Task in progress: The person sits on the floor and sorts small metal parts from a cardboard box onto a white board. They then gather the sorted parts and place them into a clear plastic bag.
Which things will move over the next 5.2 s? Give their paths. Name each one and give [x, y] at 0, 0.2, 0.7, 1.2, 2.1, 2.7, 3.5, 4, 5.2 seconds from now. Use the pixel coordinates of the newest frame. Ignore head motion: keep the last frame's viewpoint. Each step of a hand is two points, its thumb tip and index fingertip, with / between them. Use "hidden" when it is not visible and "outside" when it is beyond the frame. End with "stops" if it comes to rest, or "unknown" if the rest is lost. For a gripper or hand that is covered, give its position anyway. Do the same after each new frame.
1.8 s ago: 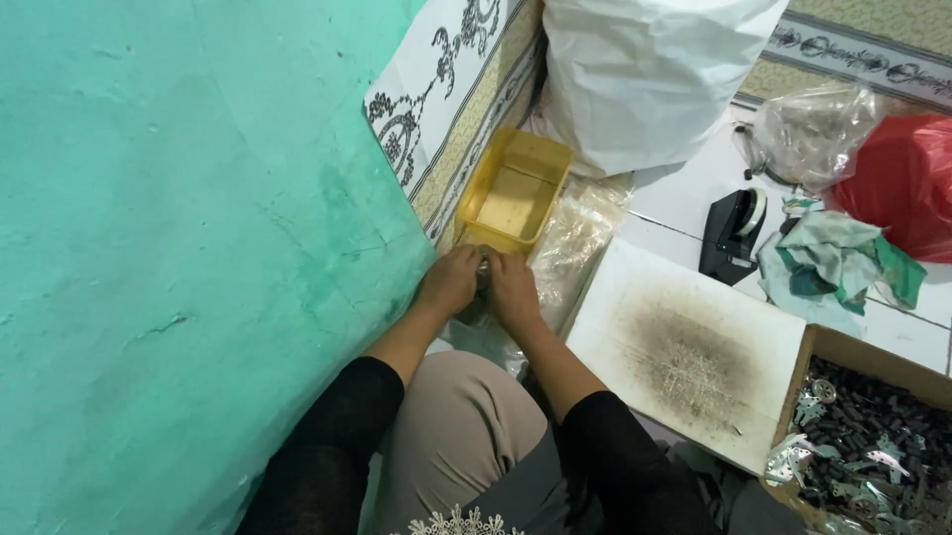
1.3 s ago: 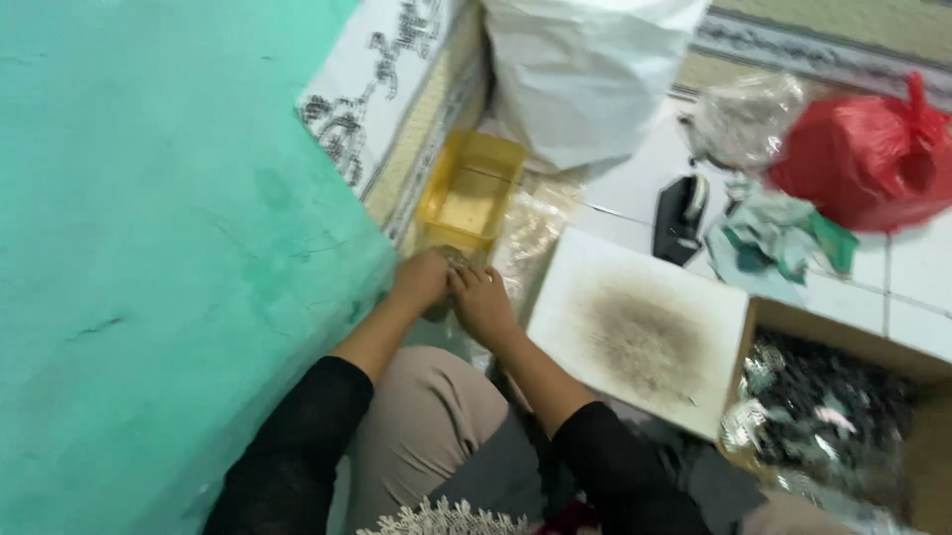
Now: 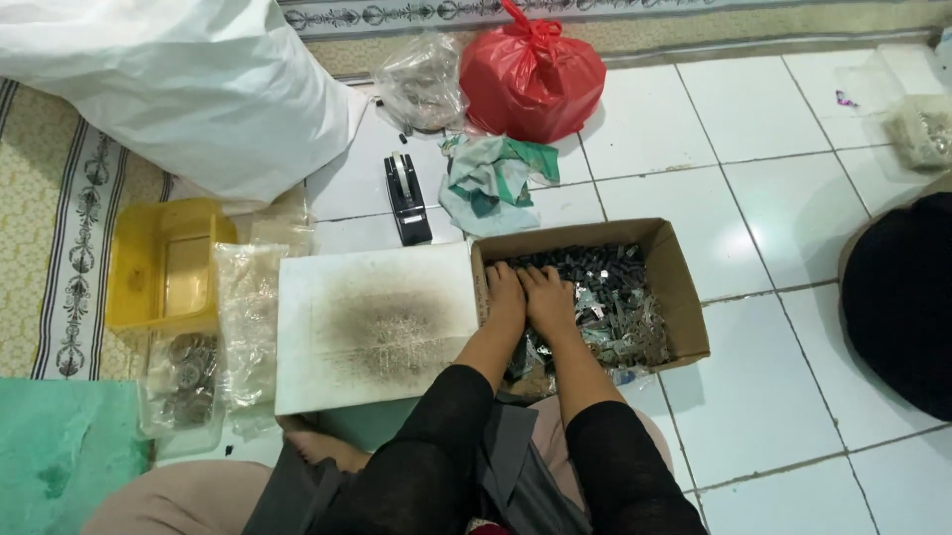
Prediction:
bunch of round silver metal discs: hidden hidden [564, 280] [546, 284] [556, 281] [487, 293] [391, 323] stops
left hand: [510, 294]/[506, 276] [516, 298]/[504, 282] [540, 285]/[534, 282] [534, 274]/[535, 277] [547, 278]/[546, 272] [483, 300]/[476, 291] [363, 337]/[349, 303] [348, 314]/[346, 286] [503, 295]/[499, 294]
right hand: [531, 294]/[519, 272] [534, 297]/[528, 284] [558, 278]/[567, 264] [557, 285]/[565, 272] [565, 280]/[576, 270] [488, 304]/[499, 275] [392, 329]/[393, 296] [398, 319]/[388, 289] [520, 304]/[514, 281]

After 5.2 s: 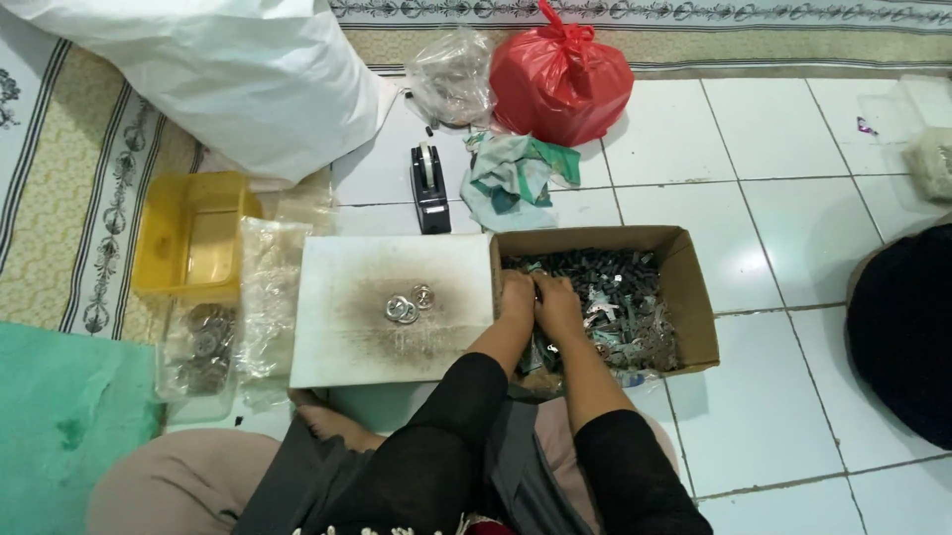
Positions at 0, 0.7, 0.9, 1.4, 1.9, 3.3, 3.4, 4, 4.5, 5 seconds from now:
bunch of round silver metal discs: hidden hidden hidden [545, 282] [562, 285] [404, 300] stops
left hand: [519, 290]/[514, 290] [527, 292]/[529, 297] [535, 279]/[540, 268] [546, 276]/[544, 272] [546, 269]/[544, 265] [381, 313]/[383, 300] [380, 316]/[384, 298] [532, 321]/[539, 323] [534, 299]/[527, 289] [531, 297]/[520, 290]
right hand: [536, 300]/[531, 277] [562, 295]/[571, 271] [560, 302]/[568, 273] [570, 296]/[577, 274] [570, 289]/[582, 267] [407, 314]/[404, 289] [405, 315]/[407, 289] [561, 294]/[560, 263] [548, 287]/[542, 257] [545, 284]/[537, 253]

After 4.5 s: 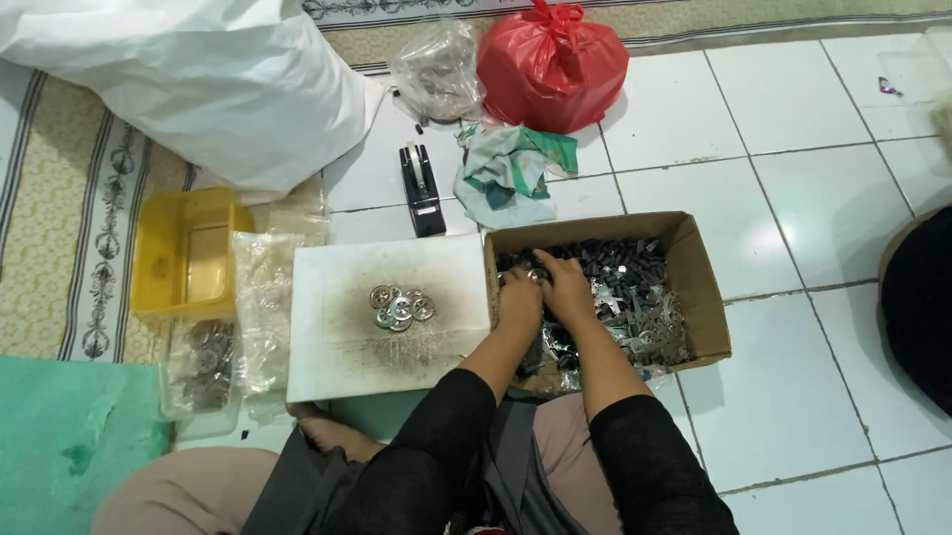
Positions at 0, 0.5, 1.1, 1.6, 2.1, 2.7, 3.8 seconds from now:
bunch of round silver metal discs: hidden hidden hidden [562, 268] [536, 274] [434, 312] [407, 310]
left hand: [532, 296]/[524, 285] [530, 294]/[518, 287] [532, 282]/[527, 271] [555, 273]/[552, 265] [529, 269]/[524, 261] [427, 328]/[406, 308] [367, 324]/[370, 303]
right hand: [544, 283]/[536, 253] [541, 280]/[531, 248] [534, 283]/[530, 249] [563, 279]/[578, 234] [542, 258]/[556, 236] [437, 337]/[448, 285] [404, 322]/[402, 287]

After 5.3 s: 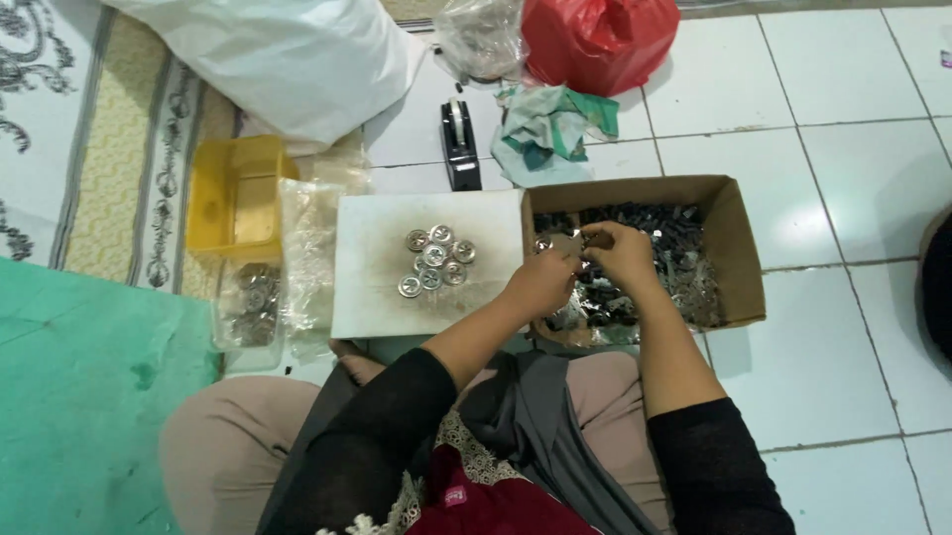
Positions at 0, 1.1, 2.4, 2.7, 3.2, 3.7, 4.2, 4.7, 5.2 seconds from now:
left hand: [569, 274]/[573, 275] [570, 267]/[573, 273] [549, 282]/[549, 288] [542, 275]/[543, 281] [553, 265]/[552, 270] [548, 286]/[550, 294] [546, 296]/[549, 305] [562, 296]/[561, 300] [599, 282]/[590, 273]
right hand: [589, 250]/[585, 229] [599, 243]/[594, 228] [586, 319]/[575, 312] [575, 311]/[566, 297] [644, 269]/[640, 249] [585, 322]/[581, 307] [619, 304]/[614, 305] [605, 312]/[607, 310] [625, 293]/[620, 287]

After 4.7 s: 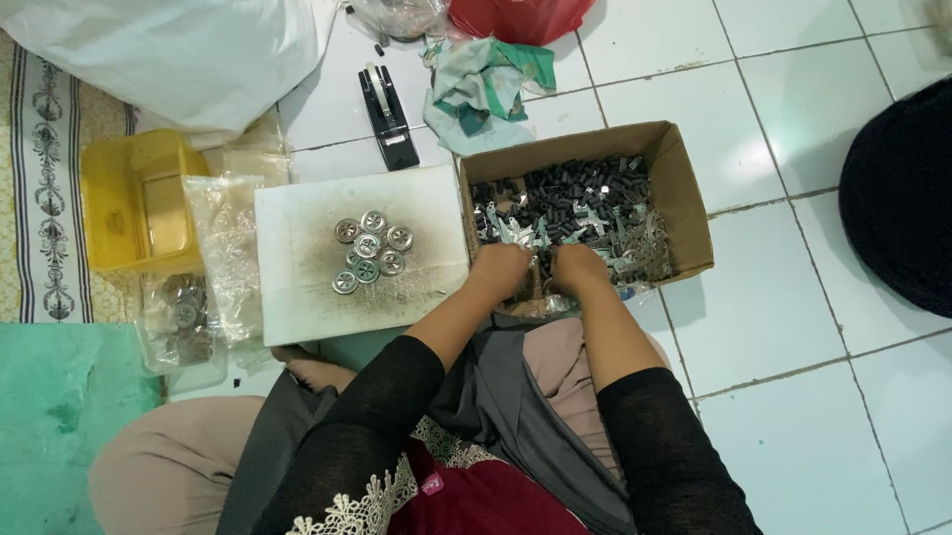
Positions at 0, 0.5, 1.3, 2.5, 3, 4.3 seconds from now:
bunch of round silver metal discs: hidden [543, 240] [551, 234] [427, 250] [358, 250] [366, 248]
left hand: [512, 266]/[512, 269] [546, 248]/[537, 238] [545, 235]/[541, 237] [413, 261]/[399, 240] [332, 255]/[328, 248] [565, 263]/[577, 256]
right hand: [556, 277]/[558, 275] [572, 256]/[568, 250] [556, 240]/[562, 224] [430, 261]/[434, 243] [364, 248]/[362, 236] [637, 254]/[639, 241]

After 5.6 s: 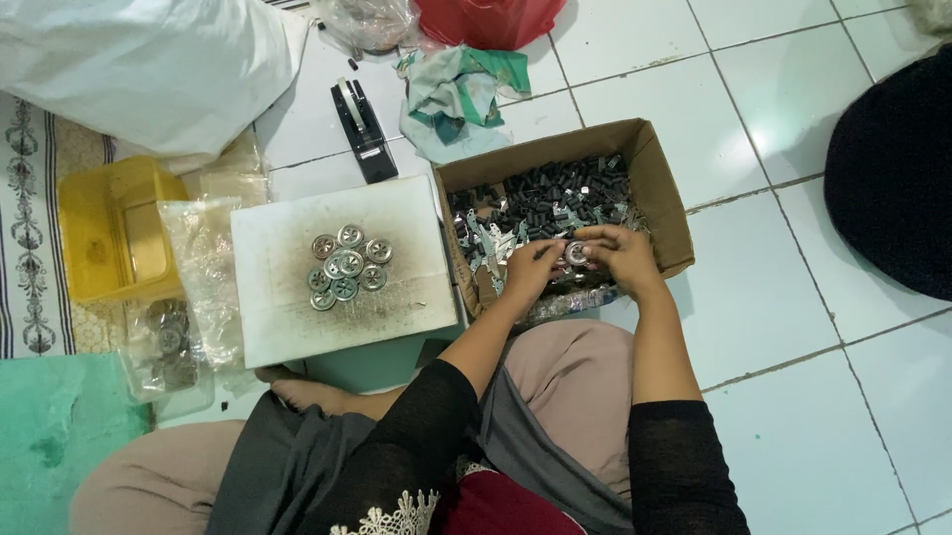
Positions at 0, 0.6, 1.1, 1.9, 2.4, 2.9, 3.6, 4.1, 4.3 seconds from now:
bunch of round silver metal discs: [574, 254] [546, 289] [546, 282] [531, 262] [539, 272] [543, 272] [541, 263] [541, 244] [523, 244]
left hand: [562, 242]/[563, 240] [559, 306]/[556, 303] [549, 291]/[548, 286] [542, 263]/[533, 244] [549, 285]/[538, 263] [542, 277]/[533, 268] [537, 264]/[527, 260] [537, 250]/[526, 239] [516, 246]/[512, 234]
right hand: [584, 250]/[580, 232] [593, 302]/[603, 275] [580, 298]/[578, 274] [586, 249]/[592, 238] [611, 236]/[606, 223] [569, 272]/[559, 263] [570, 256]/[565, 246] [558, 240]/[564, 224] [532, 246]/[539, 228]

